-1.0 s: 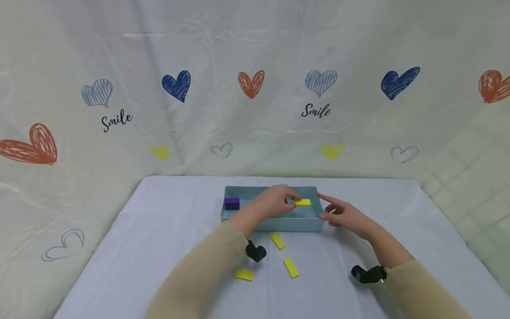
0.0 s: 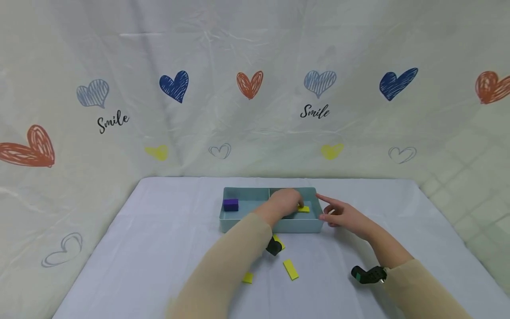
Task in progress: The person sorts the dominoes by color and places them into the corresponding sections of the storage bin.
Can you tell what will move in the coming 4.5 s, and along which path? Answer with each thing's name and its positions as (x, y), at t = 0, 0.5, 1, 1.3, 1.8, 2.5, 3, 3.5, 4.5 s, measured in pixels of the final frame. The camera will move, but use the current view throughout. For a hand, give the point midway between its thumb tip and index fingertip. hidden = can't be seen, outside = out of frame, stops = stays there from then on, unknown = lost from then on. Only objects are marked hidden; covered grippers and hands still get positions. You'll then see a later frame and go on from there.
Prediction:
left hand: (307, 207) (312, 206) (312, 206) (312, 206) (314, 202) (298, 196) (284, 216) (256, 245) (249, 278)

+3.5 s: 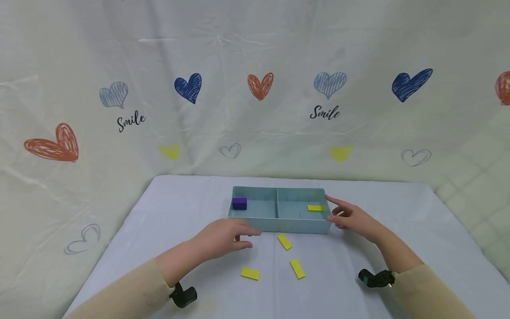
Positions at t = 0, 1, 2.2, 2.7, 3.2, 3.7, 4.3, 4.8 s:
yellow domino: (250, 274) (251, 274) (252, 275) (252, 268) (257, 242) (279, 214) (305, 200) (313, 205)
left hand: (263, 243) (256, 275) (255, 277) (255, 270) (259, 245) (281, 218) (309, 205) (317, 207)

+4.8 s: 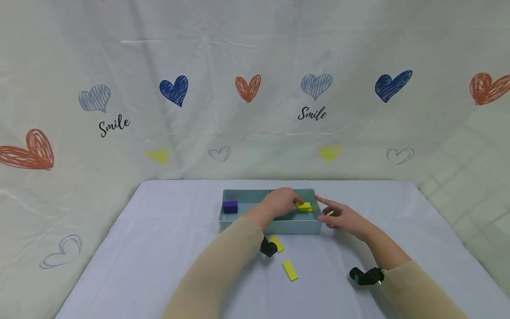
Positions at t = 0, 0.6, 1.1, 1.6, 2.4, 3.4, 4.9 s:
left hand: (308, 207) (309, 207) (310, 209) (310, 208) (311, 205) (282, 228) (279, 249)

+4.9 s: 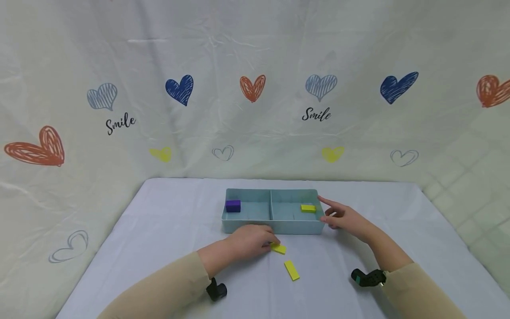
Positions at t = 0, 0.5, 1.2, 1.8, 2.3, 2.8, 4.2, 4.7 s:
yellow domino: (279, 249) (278, 250) (288, 237) (297, 207) (306, 208) (307, 214) (309, 209) (309, 209)
left hand: (281, 248) (281, 251) (289, 242) (299, 212) (309, 212) (311, 215) (312, 209) (316, 209)

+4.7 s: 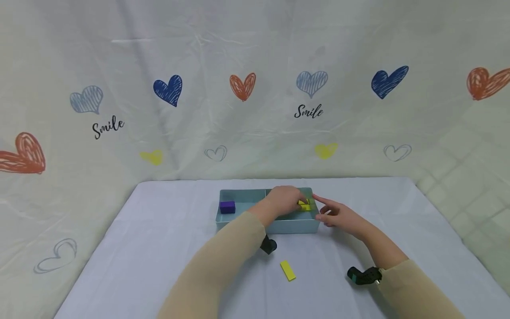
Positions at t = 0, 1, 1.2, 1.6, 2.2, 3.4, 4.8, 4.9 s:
yellow domino: (288, 270) (288, 270) (288, 270) (288, 270) (289, 272) (292, 272) (298, 211) (299, 209)
left hand: (311, 207) (301, 218) (296, 226) (292, 246) (294, 270) (294, 271) (300, 214) (301, 211)

